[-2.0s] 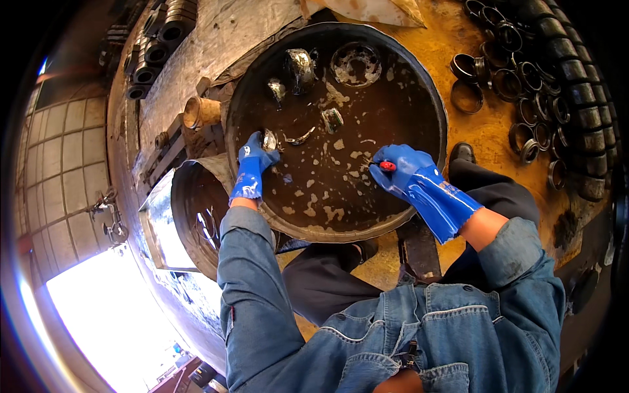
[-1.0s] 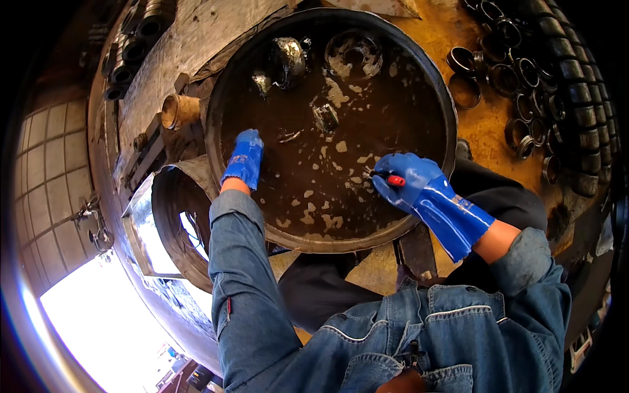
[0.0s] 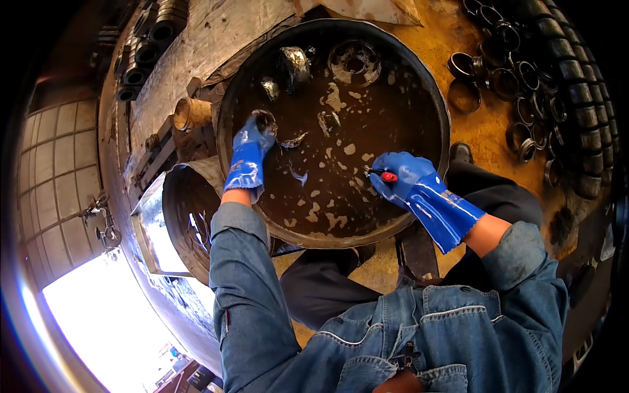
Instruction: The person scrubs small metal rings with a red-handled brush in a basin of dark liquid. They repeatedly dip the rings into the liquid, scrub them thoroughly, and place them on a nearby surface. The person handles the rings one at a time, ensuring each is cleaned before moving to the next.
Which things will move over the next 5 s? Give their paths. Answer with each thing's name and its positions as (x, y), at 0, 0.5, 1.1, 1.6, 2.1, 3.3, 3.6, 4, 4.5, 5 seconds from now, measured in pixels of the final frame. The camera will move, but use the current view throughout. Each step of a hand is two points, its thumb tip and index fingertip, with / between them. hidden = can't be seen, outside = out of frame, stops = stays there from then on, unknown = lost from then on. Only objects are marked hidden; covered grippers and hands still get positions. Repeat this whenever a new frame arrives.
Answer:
red-handled brush: (384, 175) (385, 189) (383, 182) (386, 186) (380, 186) (382, 193) (378, 190) (386, 189) stops
small metal bearing: (270, 89) (265, 88) (246, 102) (249, 138) hidden hidden hidden hidden hidden hidden
left hand: (271, 128)/(258, 119) (272, 81)/(262, 82) (260, 106)/(251, 101) (255, 148)/(251, 134) (261, 153)/(257, 146) (256, 115)/(258, 105) (275, 122)/(277, 120) (266, 121)/(266, 118) (268, 119)/(264, 113) (265, 118)/(263, 114)
right hand: (375, 179)/(379, 174) (373, 187)/(376, 181) (373, 184)/(376, 182) (374, 188)/(378, 184) (371, 188)/(374, 182) (372, 193)/(372, 184) (381, 187)/(381, 177) (375, 192)/(376, 182) (374, 192)/(374, 184) (379, 194)/(378, 184)

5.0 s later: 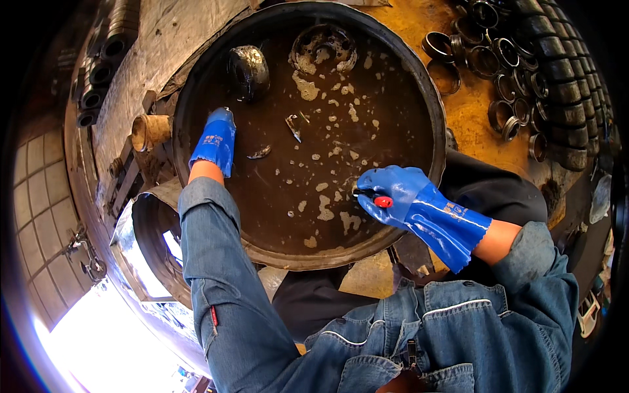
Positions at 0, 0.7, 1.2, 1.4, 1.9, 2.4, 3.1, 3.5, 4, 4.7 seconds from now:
red-handled brush: (376, 198) (365, 190) (375, 161) (372, 161) (373, 132) (373, 135) (384, 169) (386, 180) (380, 185) (375, 190)
large metal ring: (250, 72) (221, 122) (214, 134) (216, 141) (288, 177) (321, 217) (328, 208) stops
left hand: (226, 128)/(223, 124) (218, 125)/(214, 122) (213, 140)/(213, 130) (206, 146)/(206, 135) (269, 188)/(264, 176) (332, 224)/(327, 207) (236, 118)/(217, 93) (229, 110)/(229, 89) (225, 114)/(213, 102) (231, 92)/(216, 73)
right hand: (368, 202)/(365, 190) (365, 195)/(366, 188) (375, 166)/(379, 165) (371, 167)/(376, 166) (370, 149)/(379, 146) (372, 154)/(377, 142) (374, 174)/(379, 167) (372, 183)/(372, 173) (367, 189)/(364, 176) (364, 189)/(366, 185)

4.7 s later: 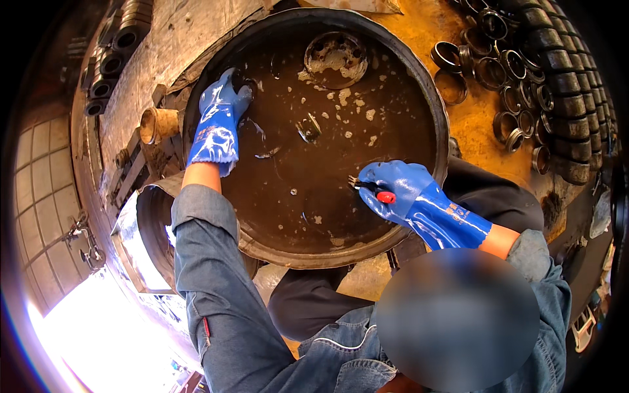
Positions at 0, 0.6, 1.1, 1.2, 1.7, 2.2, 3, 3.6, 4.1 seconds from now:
red-handled brush: (378, 193) (373, 200) (364, 193) (367, 182) (369, 181) (372, 179) (379, 195) stops
small metal bearing: hidden hidden (273, 69) (266, 68) (221, 140) (220, 164) hidden hidden hidden
left hand: (245, 88)/(231, 68) (283, 67)/(274, 53) (278, 77)/(263, 70) (269, 80)/(253, 74) (219, 140)/(208, 143) (217, 166)/(204, 171) (260, 97)/(249, 74) (260, 92)/(253, 93) (245, 96)/(231, 90)

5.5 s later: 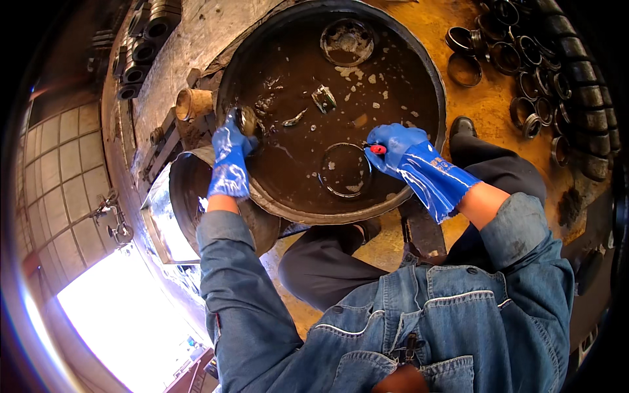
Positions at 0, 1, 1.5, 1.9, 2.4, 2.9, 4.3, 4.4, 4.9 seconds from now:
red-handled brush: (375, 148) (386, 173) (383, 169) (382, 170) (384, 159) (383, 142) (382, 161) stops
small metal bearing: (247, 123) hidden hidden hidden (244, 136) hidden hidden hidden hidden
small metal bearing: hidden hidden hidden hidden (250, 85) (242, 139) hidden hidden hidden
left hand: (253, 141)/(230, 111) (268, 83)/(254, 82) (272, 91)/(269, 91) (271, 93)/(270, 87) (246, 90)/(244, 85) (242, 132)/(229, 126) (269, 98)/(260, 72) (268, 100)/(260, 74) (264, 91)/(261, 80)
right hand: (372, 156)/(374, 152) (381, 167)/(379, 157) (378, 166)/(377, 156) (378, 167)/(376, 155) (377, 159)/(379, 154) (374, 148)/(376, 141) (379, 162)/(381, 153) (379, 164)/(382, 155) (373, 160)/(376, 153)

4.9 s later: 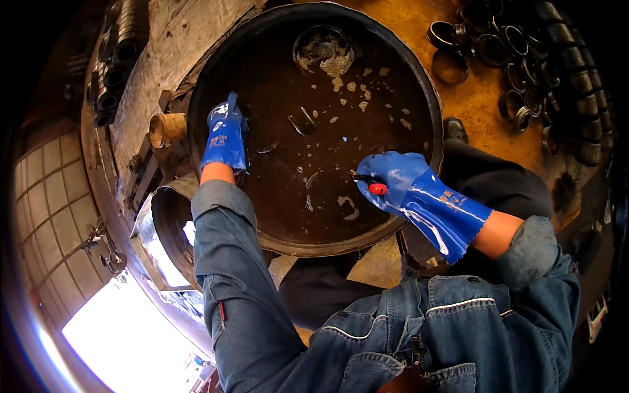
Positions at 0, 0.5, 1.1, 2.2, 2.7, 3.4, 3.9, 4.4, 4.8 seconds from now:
red-handled brush: (374, 186) (377, 191) (372, 189) (364, 173) (364, 182) (367, 180) (366, 186) (361, 184) (372, 181)
small metal bearing: hidden hidden hidden hidden hidden (235, 107) (226, 115) (223, 120) (223, 120)
left hand: (238, 112)/(234, 99) (230, 109)/(232, 91) (241, 122)/(228, 96) (278, 145)/(266, 120) (285, 142)/(268, 125) (247, 130)/(221, 91) (238, 132)/(219, 106) (271, 143)/(265, 137) (278, 128)/(279, 120)

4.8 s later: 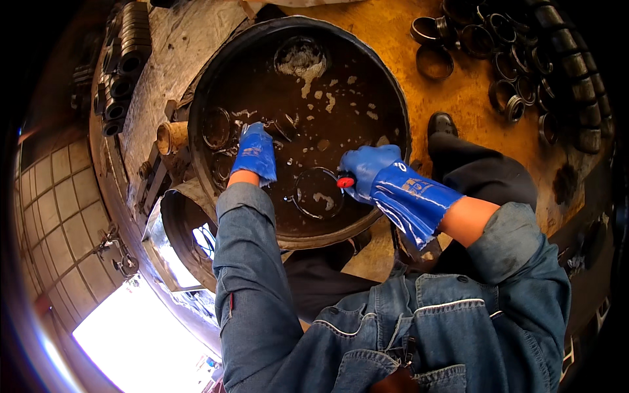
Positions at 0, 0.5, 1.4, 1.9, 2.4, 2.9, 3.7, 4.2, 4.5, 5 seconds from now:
red-handled brush: (345, 181) (336, 190) (335, 188) (331, 178) (326, 164) (325, 153) (335, 161) (336, 169) (333, 170) (329, 179)
large metal ring: hidden hidden hidden (252, 145) (246, 180) (267, 208) (212, 175) (202, 163) stops
left hand: (265, 138)/(265, 129) (246, 148)/(249, 141) (256, 158)/(254, 159) (251, 155)/(248, 153) (237, 196)/(234, 190) (258, 214)/(254, 209) (212, 202)/(208, 192) (216, 192)/(212, 176) (273, 149)/(273, 127) (274, 151)/(280, 132)
right hand: (347, 182)/(352, 176) (340, 193)/(343, 183) (345, 192)/(345, 185) (342, 184)/(341, 178) (338, 170)/(339, 165) (333, 167)/(340, 158) (337, 171)/(344, 163) (337, 176)/(345, 172) (335, 179)/(343, 171) (342, 187)/(346, 172)

